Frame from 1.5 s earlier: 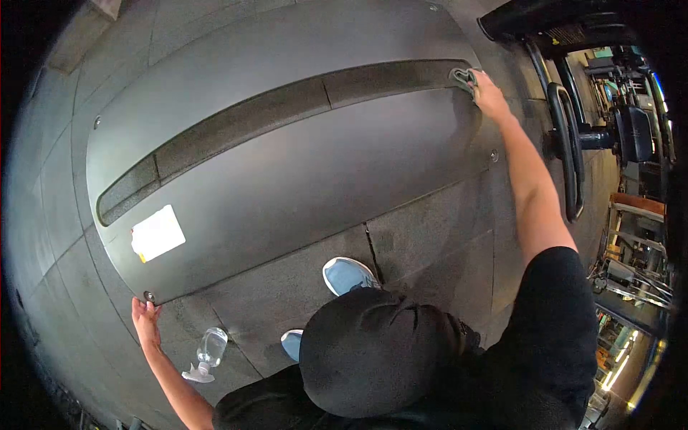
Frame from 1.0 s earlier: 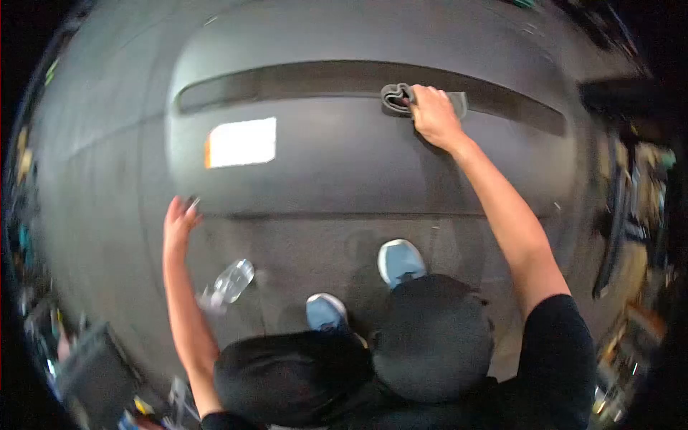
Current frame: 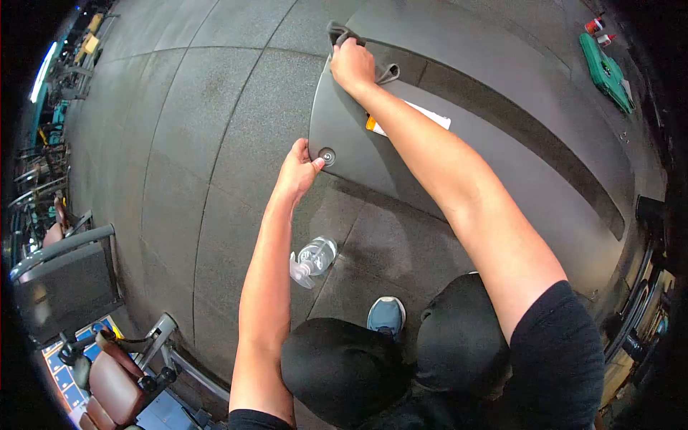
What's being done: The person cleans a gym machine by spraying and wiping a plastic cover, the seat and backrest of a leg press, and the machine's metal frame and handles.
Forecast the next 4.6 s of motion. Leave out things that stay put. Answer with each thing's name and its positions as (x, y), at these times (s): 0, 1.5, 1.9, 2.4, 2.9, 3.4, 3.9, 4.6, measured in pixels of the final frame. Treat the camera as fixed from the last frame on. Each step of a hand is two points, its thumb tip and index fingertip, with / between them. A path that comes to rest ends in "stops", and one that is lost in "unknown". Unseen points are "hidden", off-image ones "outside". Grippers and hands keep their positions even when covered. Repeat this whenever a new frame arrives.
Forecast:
gray-green cleaning cloth: (353, 48) (575, 145) (604, 177) (431, 51) (426, 47) (603, 174) (623, 212) (621, 237)
left hand: (323, 161)/(319, 143) (315, 164)/(316, 148) (312, 162)/(305, 142) (316, 163)/(309, 143) (313, 164)/(297, 145) (305, 157)/(298, 144) (303, 162)/(294, 146) (299, 160)/(285, 143)
right hand: (338, 50)/(348, 52) (573, 165)/(566, 135) (599, 194)/(602, 170) (422, 63)/(404, 45) (425, 63)/(401, 50) (599, 194)/(598, 167) (624, 227)/(628, 206) (623, 250)/(622, 228)

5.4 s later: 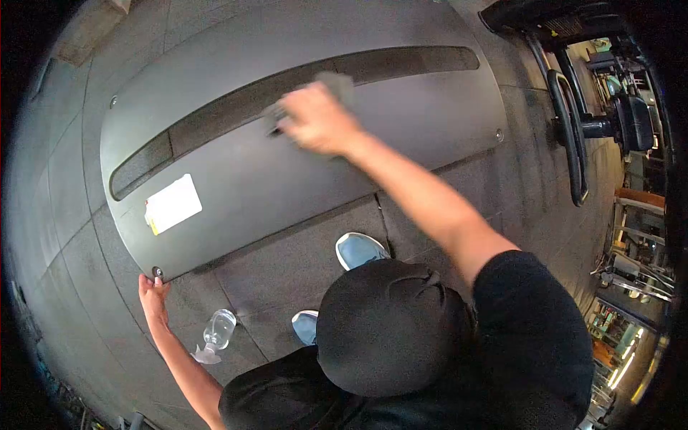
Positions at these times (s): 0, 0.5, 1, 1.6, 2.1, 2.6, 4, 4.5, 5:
gray-green cleaning cloth: (320, 99) (484, 110) (259, 183) (482, 133) (197, 244) (336, 186) (480, 106) (265, 147) (501, 131)
right hand: (285, 128)/(285, 104) (480, 93)/(488, 85) (248, 230)/(229, 197) (472, 135)/(484, 118) (208, 276)/(182, 274) (345, 206)/(320, 202) (470, 93)/(489, 92) (265, 188)/(241, 157) (499, 124)/(508, 122)

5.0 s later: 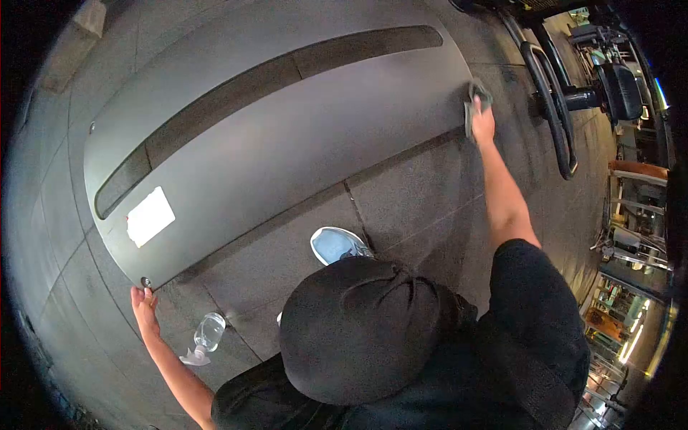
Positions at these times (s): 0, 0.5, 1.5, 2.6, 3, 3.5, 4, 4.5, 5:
gray-green cleaning cloth: (477, 105) (466, 121) (141, 283) (123, 267) (132, 290) (103, 205) (131, 273) (92, 134) (245, 15)
left hand: (146, 288)/(135, 284) (152, 282)/(146, 275) (145, 288)/(147, 276) (146, 284)/(144, 295) (165, 274)/(163, 272) (161, 277)/(161, 277) (162, 277)/(163, 278) (160, 281)/(159, 281) (159, 282)/(158, 282)
right hand: (473, 98)/(484, 95) (469, 111)/(475, 113) (162, 296)/(146, 296) (122, 267)/(109, 260) (157, 308)/(149, 304) (103, 219)/(103, 209) (152, 294)/(147, 289) (84, 138)/(90, 129) (245, 22)/(240, 10)

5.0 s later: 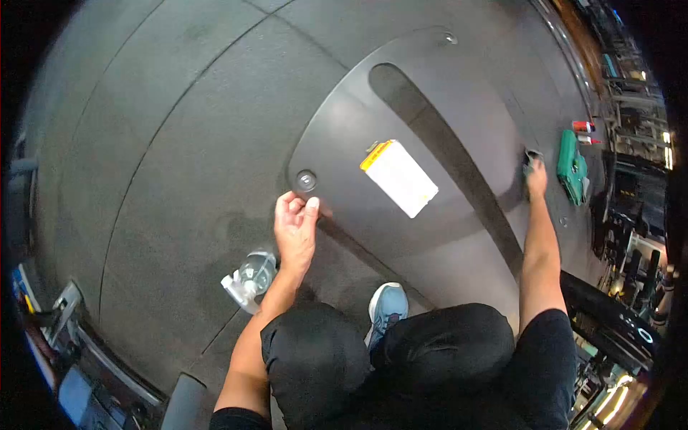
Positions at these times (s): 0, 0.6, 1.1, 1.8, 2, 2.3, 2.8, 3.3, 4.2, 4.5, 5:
gray-green cleaning cloth: (531, 163) (492, 206) (487, 259) outside outside outside outside outside outside outside outside
clear spray bottle with white trigger: (252, 278) (252, 278) (246, 289) hidden hidden hidden outside outside outside outside (553, 421)
left hand: (314, 201)/(305, 192) (265, 302)/(230, 294) (252, 276)/(238, 254) unknown
right hand: (526, 165)/(534, 157) (529, 223)/(516, 200) (506, 268)/(499, 263) outside outside outside outside outside outside outside outside

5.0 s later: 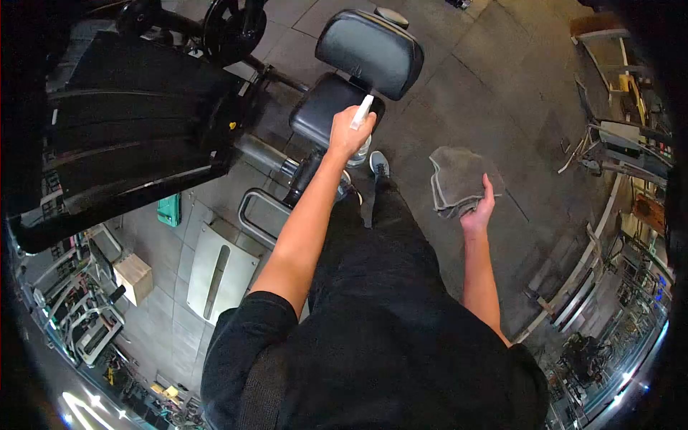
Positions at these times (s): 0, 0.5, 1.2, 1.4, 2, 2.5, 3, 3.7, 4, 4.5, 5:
gray-green cleaning cloth: (462, 181) (464, 166) (457, 164) (457, 165) (397, 57) (325, 25) (378, 55) (393, 79) (356, 26) (384, 85) (328, 46)
clear spray bottle with white trigger: (360, 133) (347, 139) (339, 155) (364, 157) (330, 167) (313, 162) (319, 155) stops
left hand: (373, 115)/(365, 121) (355, 118)/(349, 121) (348, 134)/(341, 136) (370, 145)/(363, 146) (336, 154)/(335, 153) (314, 150)/(310, 147) (321, 145)/(320, 138) (320, 143)/(316, 132) stops
right hand: (486, 177)/(474, 168) (486, 162)/(475, 154) (479, 159)/(466, 152) (480, 161)/(467, 153) (403, 82)/(391, 54) (330, 30)/(322, 10) (370, 58)/(358, 43) (392, 86)/(377, 70) (333, 31)/(331, 10) (382, 94)/(368, 81) (321, 53)/(305, 46)

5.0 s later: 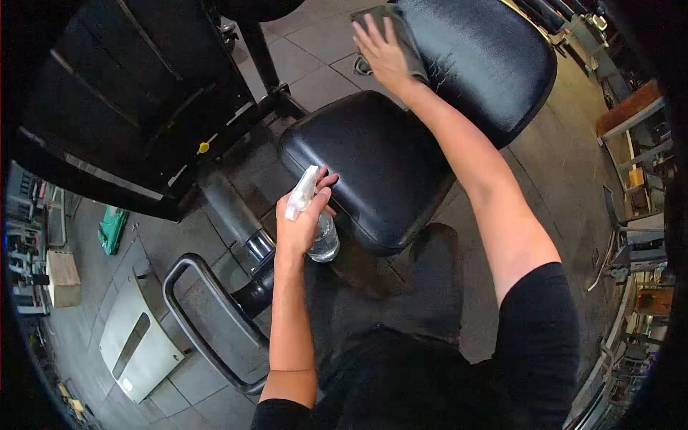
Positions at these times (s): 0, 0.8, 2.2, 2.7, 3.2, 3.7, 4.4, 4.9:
gray-green cleaning cloth: (389, 43) (448, 119) (536, 62) outside (491, 10) (393, 32) (385, 36) (511, 108)
right hand: (374, 53)/(355, 31) (440, 122)/(428, 98) (512, 53)/(527, 24) outside outside (371, 56)/(367, 43) (367, 59)/(371, 50) (496, 123)/(507, 81)

